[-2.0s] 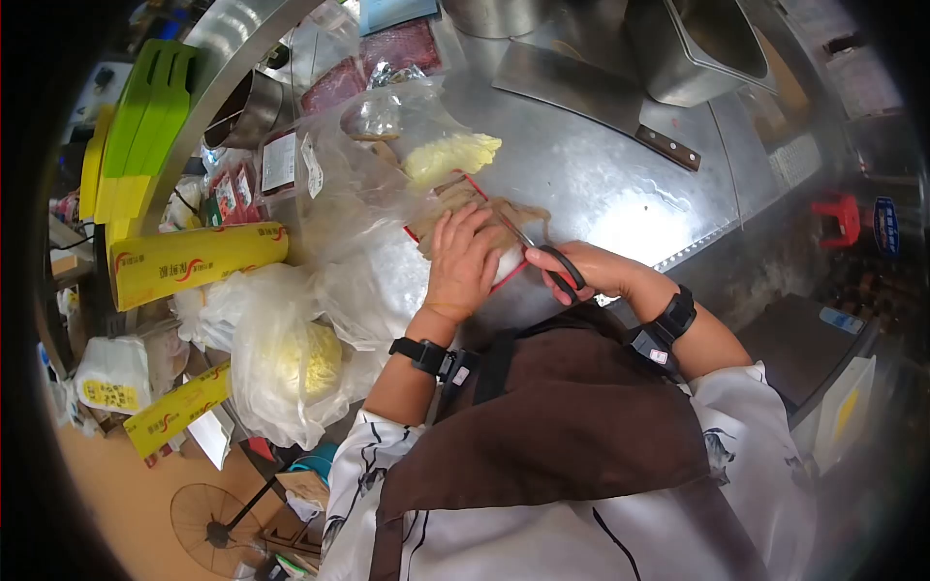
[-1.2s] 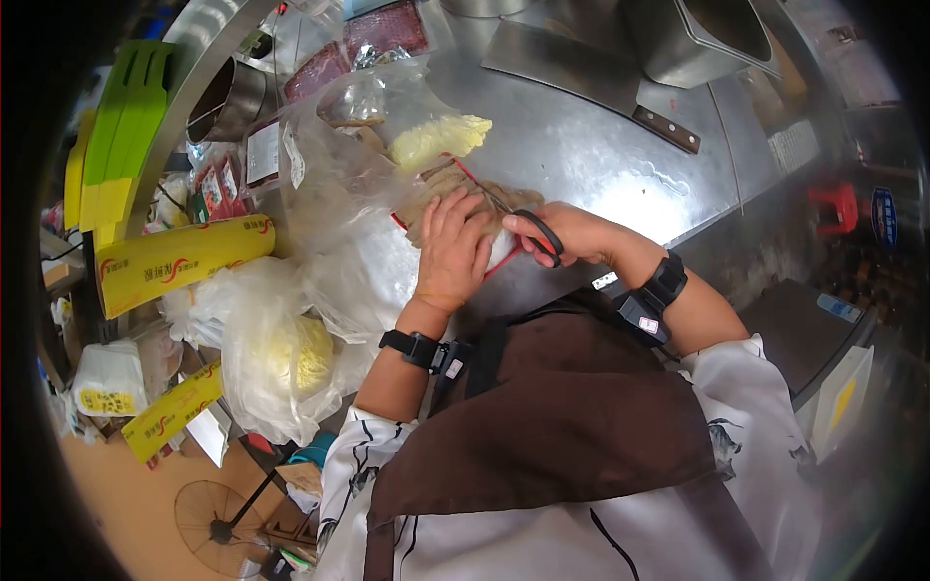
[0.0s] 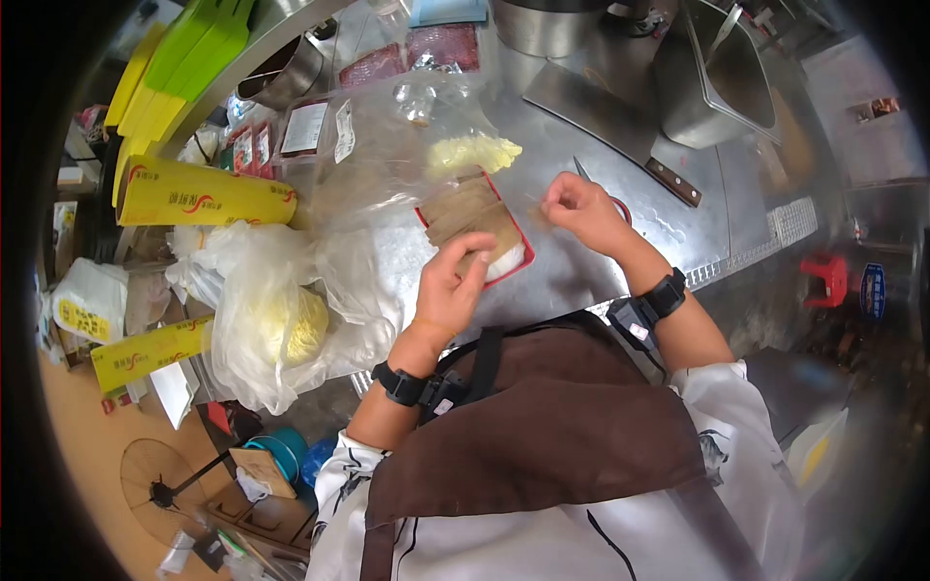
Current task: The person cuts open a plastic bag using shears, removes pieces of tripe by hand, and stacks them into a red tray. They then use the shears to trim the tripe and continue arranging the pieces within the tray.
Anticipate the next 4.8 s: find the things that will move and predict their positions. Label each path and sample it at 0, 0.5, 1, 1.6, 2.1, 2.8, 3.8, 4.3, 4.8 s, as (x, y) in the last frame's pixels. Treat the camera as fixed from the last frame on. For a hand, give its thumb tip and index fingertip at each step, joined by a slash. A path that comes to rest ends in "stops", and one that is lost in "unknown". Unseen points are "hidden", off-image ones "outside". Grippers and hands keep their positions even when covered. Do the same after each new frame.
brown tripe slice: (539, 216) (514, 261) (484, 285) (468, 258) (471, 252) (481, 250) (482, 244) (483, 243) (476, 250)
left hand: (484, 258)/(489, 241) (485, 268)/(491, 253) (469, 286)/(478, 273) (448, 253)/(447, 248) (444, 251)/(445, 248) (449, 255)/(442, 254) (463, 259)/(440, 247) (452, 257)/(441, 249) (390, 216)/(368, 201)
right hand: (545, 206)/(543, 204) (514, 235)/(505, 230) (483, 266)/(478, 263) (488, 250)/(497, 244) (491, 225)/(495, 220) (503, 222)/(500, 205) (514, 208)/(510, 206) (523, 229)/(511, 218) (434, 147)/(421, 136)

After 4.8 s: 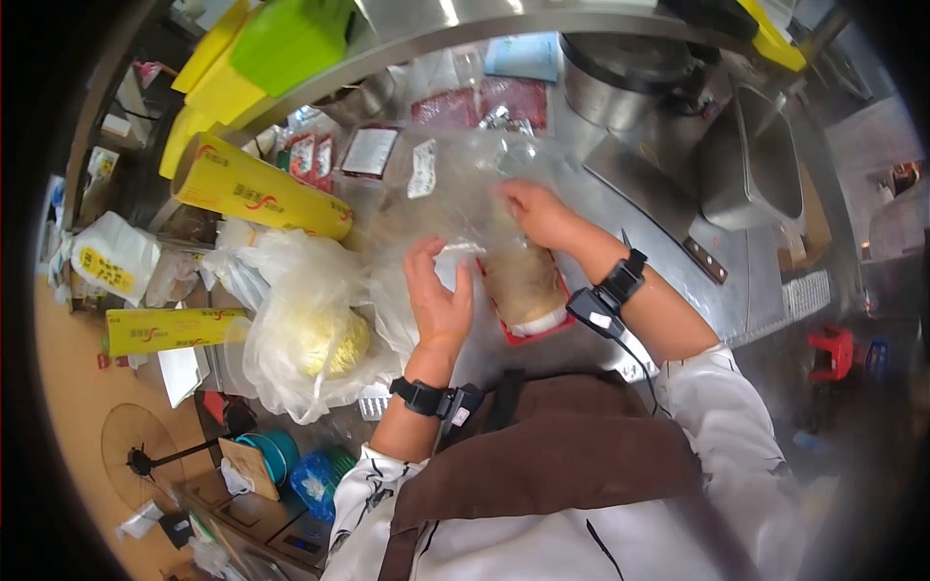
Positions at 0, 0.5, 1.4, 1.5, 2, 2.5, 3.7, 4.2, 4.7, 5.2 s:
long brown tripe slice: hidden hidden hidden hidden hidden (493, 186) (562, 313) (555, 340) (555, 335) (537, 310)
left hand: (461, 262)/(443, 244) (435, 305)/(422, 287) (482, 266)/(468, 240) (475, 277)/(462, 256) (417, 340)/(414, 331) (441, 310)/(441, 303) (496, 311)/(479, 286) (555, 350)/(559, 320) (532, 339)/(541, 333) (502, 318)/(501, 314)
right hand: (506, 204)/(494, 190) (483, 210)/(473, 202) (479, 199)/(482, 198) (472, 203)/(469, 202) (412, 233)/(410, 227) (500, 169)/(494, 169) (579, 286)/(568, 271) (570, 338)/(549, 309) (570, 323)/(553, 290) (569, 298)/(559, 285)

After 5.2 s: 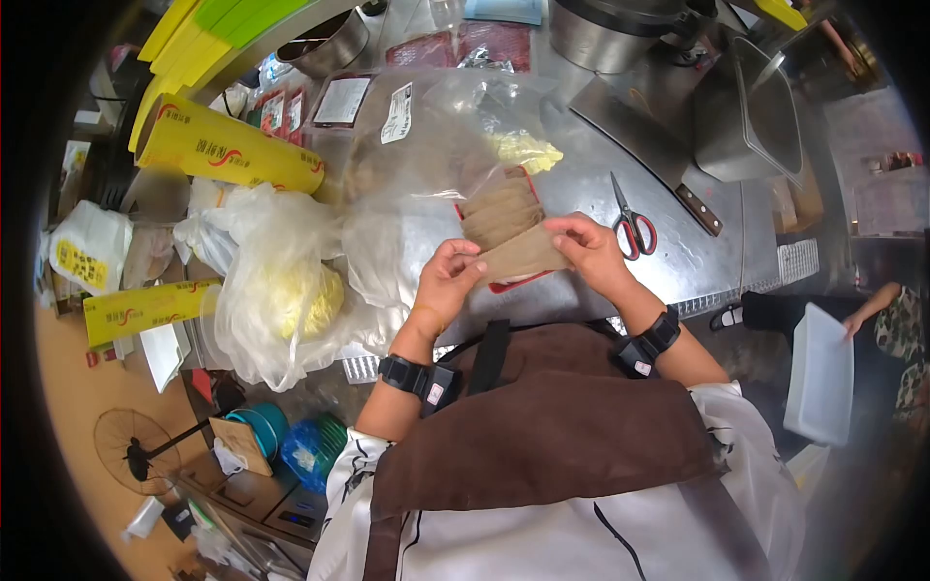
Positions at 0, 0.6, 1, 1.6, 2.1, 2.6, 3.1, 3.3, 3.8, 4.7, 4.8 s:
left hand: (482, 264)/(481, 259) (478, 260)/(478, 248) (483, 266)/(480, 254) (486, 263)/(486, 252) (518, 225)/(514, 222) (527, 271)/(524, 250) (486, 253)/(483, 244) (484, 261)/(477, 245) stops
right hand: (555, 241)/(544, 228) (547, 233)/(540, 209) (551, 236)/(545, 212) (564, 250)/(556, 233) (564, 246)/(555, 230) (549, 252)/(539, 246) (551, 234)/(547, 222) (551, 233)/(553, 216) (550, 237)/(552, 228) stops

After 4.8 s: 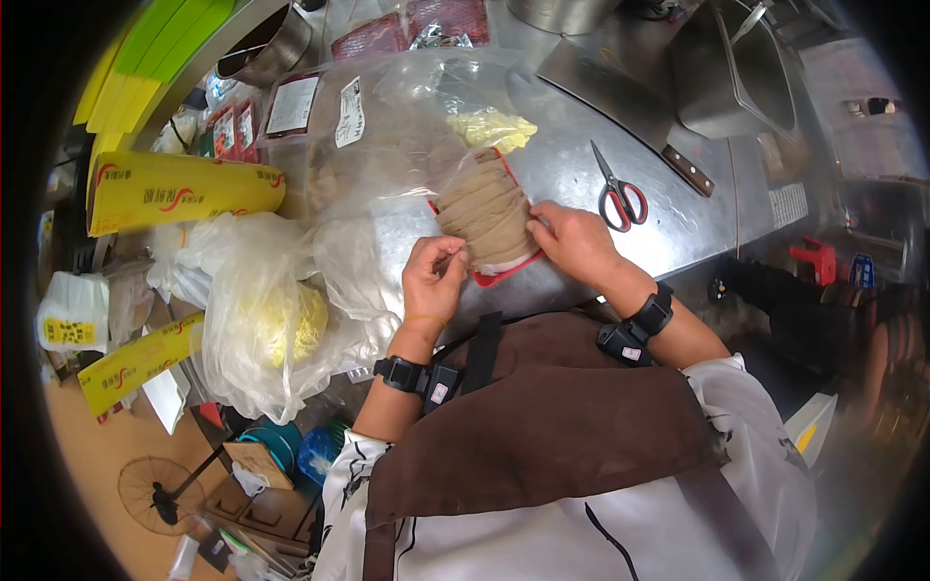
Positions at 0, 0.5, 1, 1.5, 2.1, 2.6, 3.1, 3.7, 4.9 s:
red and black shears: (613, 184) (613, 184) (613, 184) (613, 184) (613, 184) (613, 184) (613, 184) (624, 181) (497, 300)
left hand: (462, 255)/(460, 245) (462, 255)/(460, 246) (461, 257)/(457, 248) (462, 268)/(451, 253) (458, 261)/(455, 251) (466, 262)/(458, 248) (464, 257)/(440, 239) (455, 256)/(454, 254) (453, 260)/(453, 255)
right hand: (536, 226)/(536, 214) (534, 199)/(536, 194) (544, 230)/(549, 226) (543, 237)/(544, 236) (542, 236)/(538, 228) (541, 236)/(540, 233) (560, 225)/(560, 211) (623, 195)/(639, 189) (484, 315)/(487, 313)

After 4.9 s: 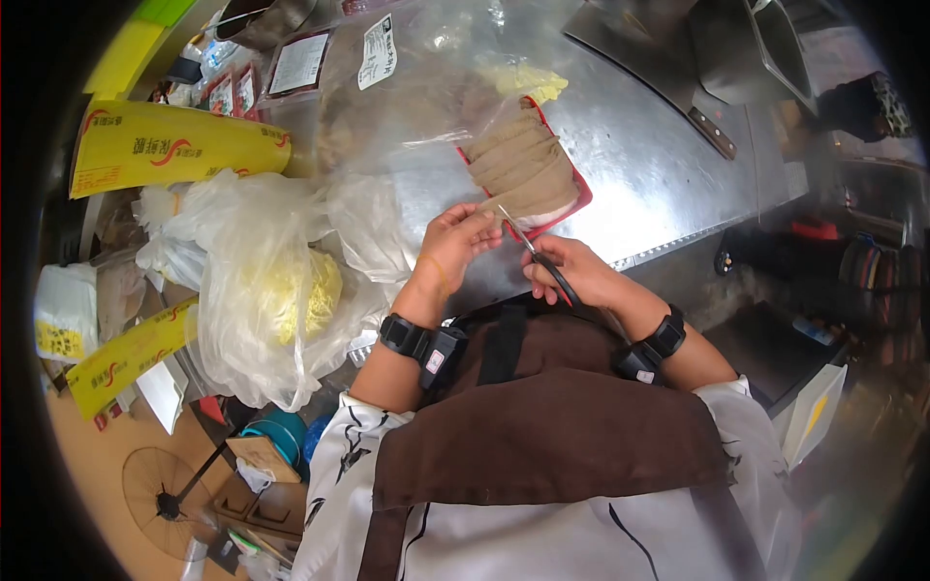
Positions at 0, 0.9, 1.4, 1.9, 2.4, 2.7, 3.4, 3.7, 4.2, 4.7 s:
red and black shears: (536, 256) (533, 249) (549, 262) (595, 259) (607, 261) (607, 256) (616, 239) (644, 170) (638, 150) (638, 150)
left hand: (487, 213)/(485, 208) (493, 212)/(493, 209) (498, 237)/(498, 228) (509, 223)/(511, 212) (527, 216)/(523, 201) (516, 216)/(514, 204) (532, 219)/(532, 210) (533, 219)/(531, 207) (511, 136)/(498, 79) (487, 189)/(475, 148)
right hand: (525, 271)/(526, 270) (515, 257)/(521, 265) (532, 275)/(544, 281) (588, 272)/(586, 277) (604, 276)/(600, 277) (604, 270)/(600, 270) (614, 251)/(612, 242) (648, 189)/(662, 176) (564, 88)/(549, 75) (454, 63)/(456, 64)

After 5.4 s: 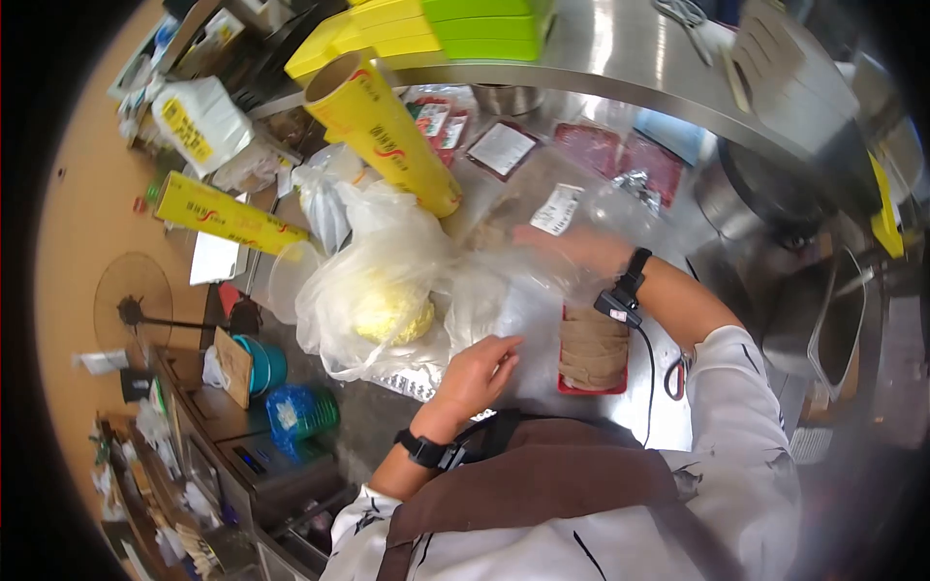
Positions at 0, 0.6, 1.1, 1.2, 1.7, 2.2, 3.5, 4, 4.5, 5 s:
brown tripe slice: hidden hidden (616, 246) (631, 262) (643, 383) (639, 409) (595, 373) stops
left hand: (514, 359)/(520, 340) (495, 363)/(498, 345) (528, 361)/(533, 340) (550, 361)/(557, 338) (630, 356)/(651, 362) (627, 395)/(628, 390) (570, 373)/(565, 360) (560, 363)/(559, 358) (558, 365)/(552, 358) (559, 359)/(554, 353)
right hand: (530, 242)/(524, 224) (532, 247)/(507, 230) (619, 215)/(613, 219) (642, 233)/(633, 239) (655, 375)/(635, 375) (656, 422)/(657, 423) (620, 371)/(627, 364) (634, 370)/(634, 365) (633, 368)/(635, 366) (627, 376)/(629, 373)

